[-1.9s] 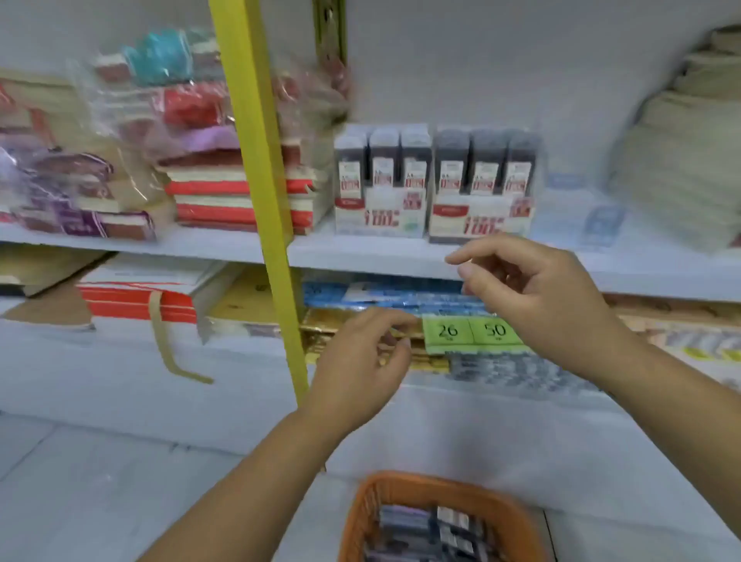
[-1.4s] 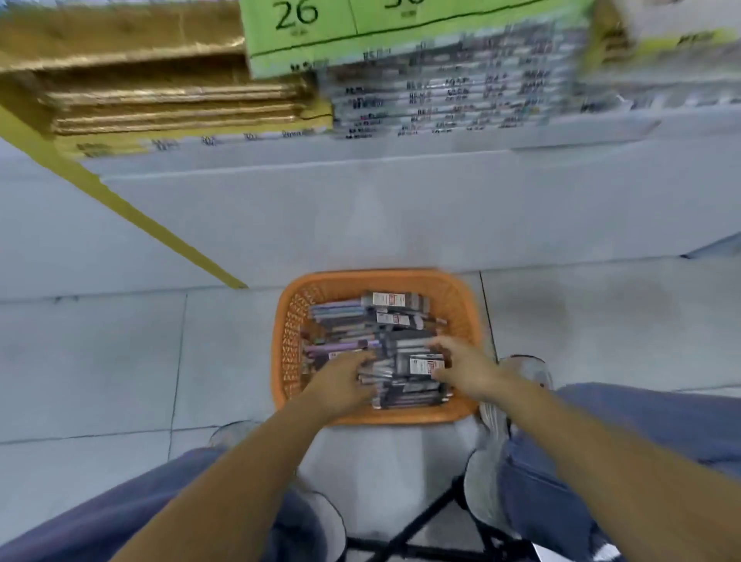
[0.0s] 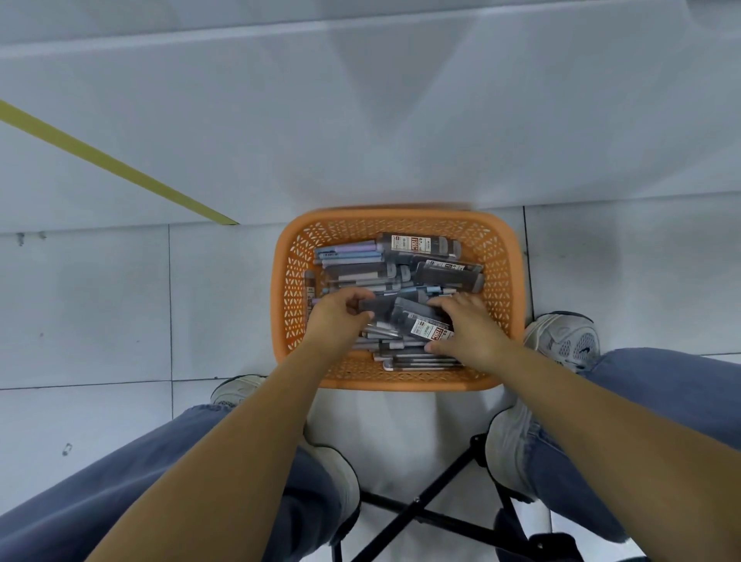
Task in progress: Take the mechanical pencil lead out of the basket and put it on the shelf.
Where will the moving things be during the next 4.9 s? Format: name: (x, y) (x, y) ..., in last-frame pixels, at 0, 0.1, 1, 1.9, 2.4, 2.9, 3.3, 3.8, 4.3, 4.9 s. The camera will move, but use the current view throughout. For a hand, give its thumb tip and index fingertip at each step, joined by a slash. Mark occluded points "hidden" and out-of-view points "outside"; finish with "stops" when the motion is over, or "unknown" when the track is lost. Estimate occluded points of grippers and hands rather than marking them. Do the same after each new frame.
white-capped pencil lead case: (421, 323) (422, 321) (429, 300) hidden hidden hidden hidden hidden hidden hidden
left hand: (370, 311)/(374, 296) (371, 315)/(375, 299) (353, 304)/(366, 279) unknown
right hand: (423, 345)/(428, 300) (423, 342)/(430, 302) (434, 330)/(419, 250) unknown

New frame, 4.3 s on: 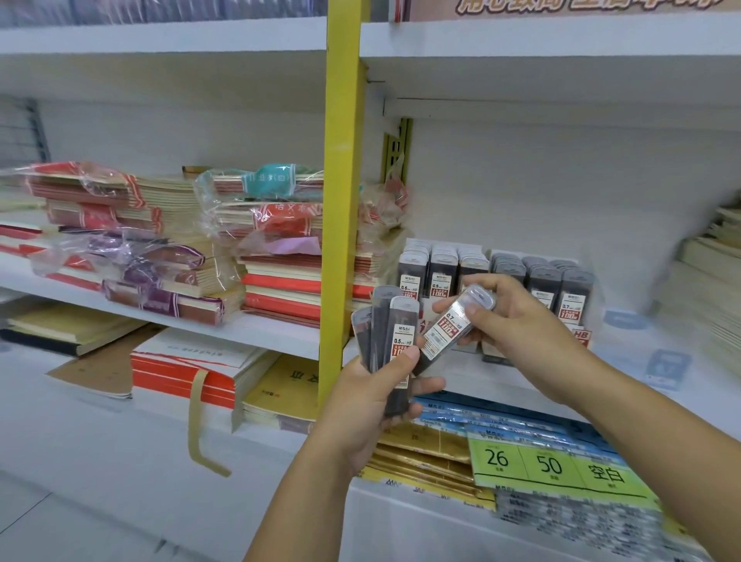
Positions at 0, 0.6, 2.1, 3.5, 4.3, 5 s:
grey pencil lead case: (452, 327) (422, 249) hidden hidden hidden hidden
white-capped pencil lead case: (402, 348) (370, 325) (480, 304) hidden hidden hidden
grey pencil lead case: (382, 327) (353, 318) (432, 338) (440, 337) (541, 263) (520, 297)
grey pencil lead case: (365, 338) (339, 328) (409, 334) (407, 336) (423, 337) (466, 347)
left hand: (417, 346)/(421, 334) (386, 329)/(385, 352) (444, 334)/(454, 329) (431, 329)/(449, 330) (448, 342)/(460, 352) (488, 369)/(495, 334)
right hand: (461, 298)/(455, 280) (432, 227)/(417, 201) (490, 278)/(500, 252) (456, 293)/(449, 285) (557, 238)/(558, 215) (506, 323)/(493, 298)

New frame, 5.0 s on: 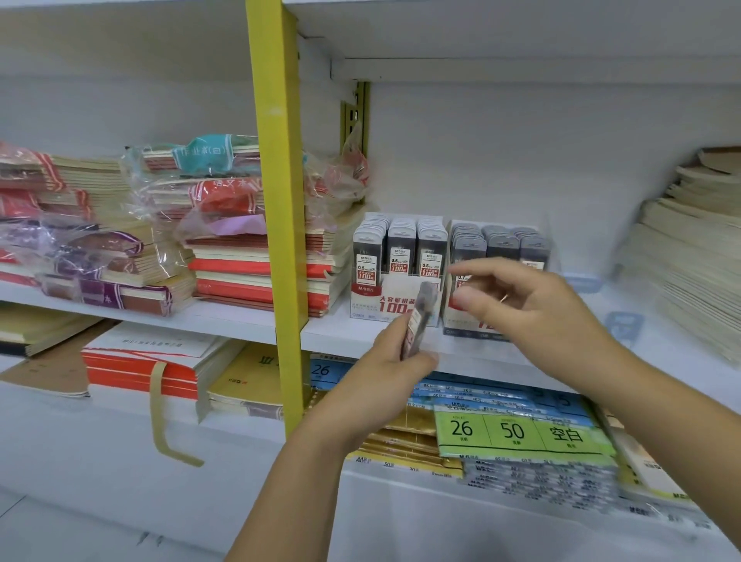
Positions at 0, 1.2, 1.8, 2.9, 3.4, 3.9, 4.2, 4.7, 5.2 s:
grey pencil lead case: (418, 321) (468, 275) hidden hidden hidden hidden hidden (466, 271) (466, 271)
grey pencil lead case: hidden hidden hidden outside outside outside outside outside (493, 435)
grey pencil lead case: hidden hidden hidden hidden outside outside outside (456, 538) (446, 428)
grey pencil lead case: hidden hidden hidden hidden outside outside outside (432, 531) (423, 418)
left hand: (441, 342)/(447, 306) (460, 354)/(454, 306) outside outside outside outside outside outside/(450, 526) (476, 480)/(456, 412)
right hand: (454, 293)/(442, 269) (476, 257)/(466, 229) outside outside outside outside outside outside/(485, 546) (494, 441)/(499, 382)

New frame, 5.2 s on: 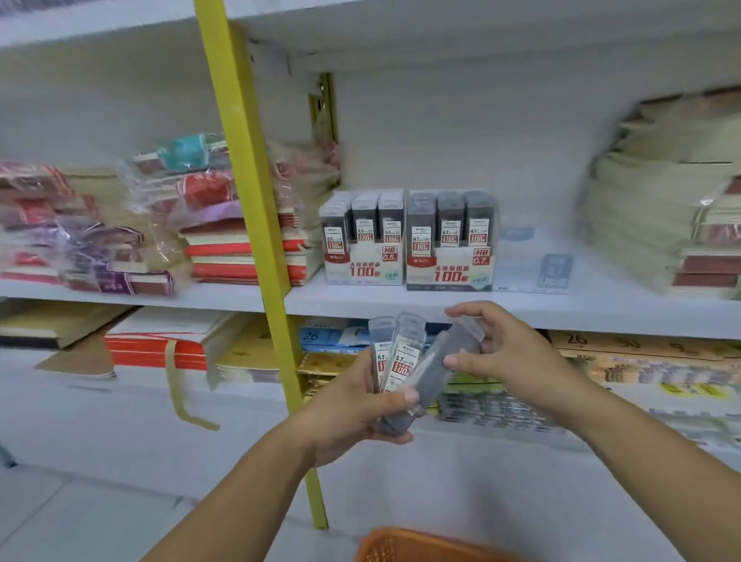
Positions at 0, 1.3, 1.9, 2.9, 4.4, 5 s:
grey pencil lead case: (445, 364) (440, 316) (420, 226) (420, 234) stops
grey pencil lead case: hidden (393, 317) (379, 268) (456, 212) hidden hidden
grey pencil lead case: (403, 359) (373, 312) (360, 269) (376, 269) (453, 230) (447, 228)
grey pencil lead case: hidden hidden hidden (361, 255) (399, 264) (420, 259)
grey pencil lead case: (383, 353) (354, 310) (342, 271) (349, 258) (379, 258) (400, 253)
left hand: (423, 394)/(414, 349) (400, 338)/(381, 309) (392, 284)/(369, 264) (373, 267)/(376, 254) (397, 264)/(405, 248) (418, 256)/(424, 240)
right hand: (441, 365)/(444, 318) (448, 290)/(438, 259) (413, 206)/(405, 179) (459, 191)/(459, 174) (453, 207)/(456, 193) (437, 213)/(429, 194)

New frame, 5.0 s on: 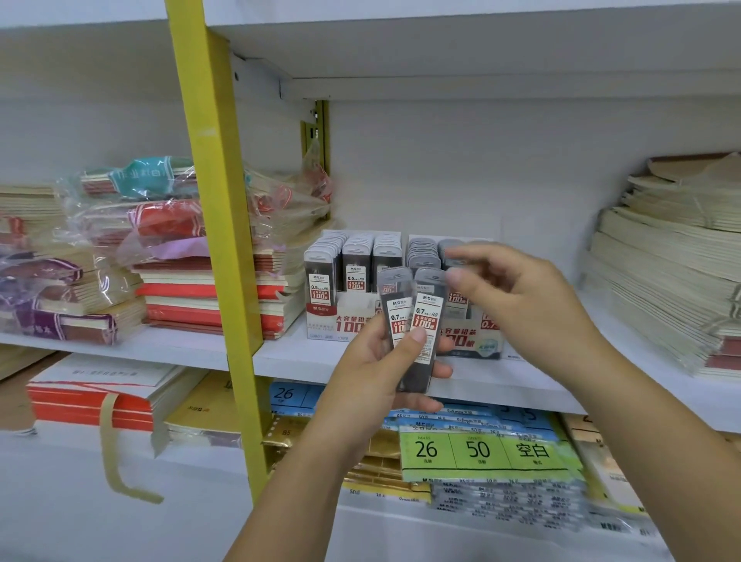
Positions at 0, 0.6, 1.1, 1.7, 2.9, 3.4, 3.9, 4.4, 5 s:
grey pencil lead case: (424, 328) (475, 275) (456, 288) hidden hidden hidden hidden hidden hidden
grey pencil lead case: (399, 319) (390, 327) (410, 323) (482, 265) hidden hidden hidden hidden hidden
left hand: (422, 324)/(430, 305) (399, 332)/(410, 311) (414, 330)/(425, 315) (435, 344)/(419, 282) outside outside outside outside outside
right hand: (447, 274)/(437, 250) (480, 254)/(494, 222) (458, 258)/(447, 234) (498, 239)/(502, 213) outside outside outside outside outside/(474, 556)

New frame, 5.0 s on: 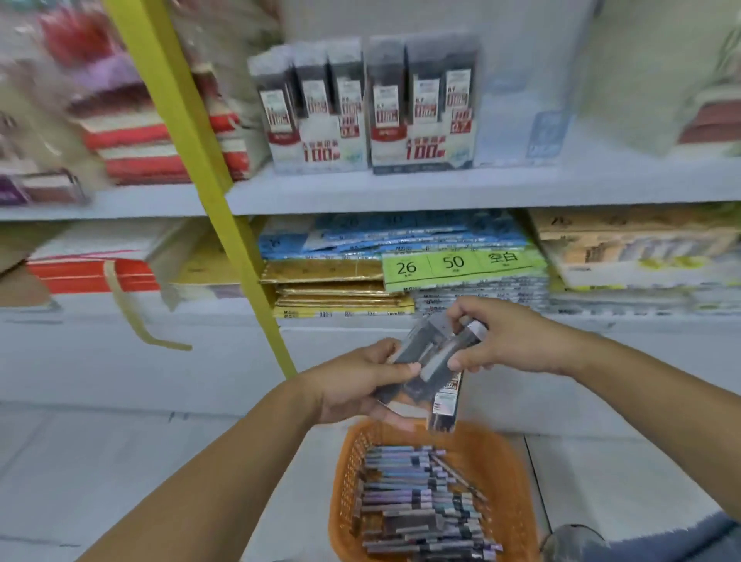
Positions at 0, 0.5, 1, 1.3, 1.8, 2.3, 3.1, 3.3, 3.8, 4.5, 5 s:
white-capped pencil lead case: (449, 359) (412, 247) (434, 214) (430, 207) (377, 56) (314, 103) (306, 77) stops
grey pencil lead case: (446, 396) (395, 280) (389, 229) (382, 217) (291, 165) (251, 153) (417, 38) outside (459, 94) hidden hidden
grey pencil lead case: hidden hidden hidden hidden (262, 119) (213, 110) (330, 119) (350, 121) (364, 116) outside (460, 94)
bunch of grey pencil lead cases: (409, 357) (366, 265) (356, 234) (354, 230) (261, 179) (219, 171) (311, 156) (332, 155) (339, 154) (347, 141) (360, 156)
left hand: (423, 369)/(428, 355) (401, 265)/(405, 253) (393, 240)/(388, 221) (401, 241)/(384, 217) (304, 179)/(288, 159) (263, 166)/(240, 147) (348, 152)/(350, 144) (369, 151)/(370, 150) (376, 150)/(370, 140) (368, 138)/(382, 155) (373, 145)/(386, 141)
right hand: (449, 369)/(446, 335) (404, 234)/(411, 187) (429, 163)/(431, 150) (436, 149)/(414, 146) (388, 15)/outside (295, 86)/(299, 56) outside outside (459, 58)/(453, 45) outside (460, 64)/(454, 47)

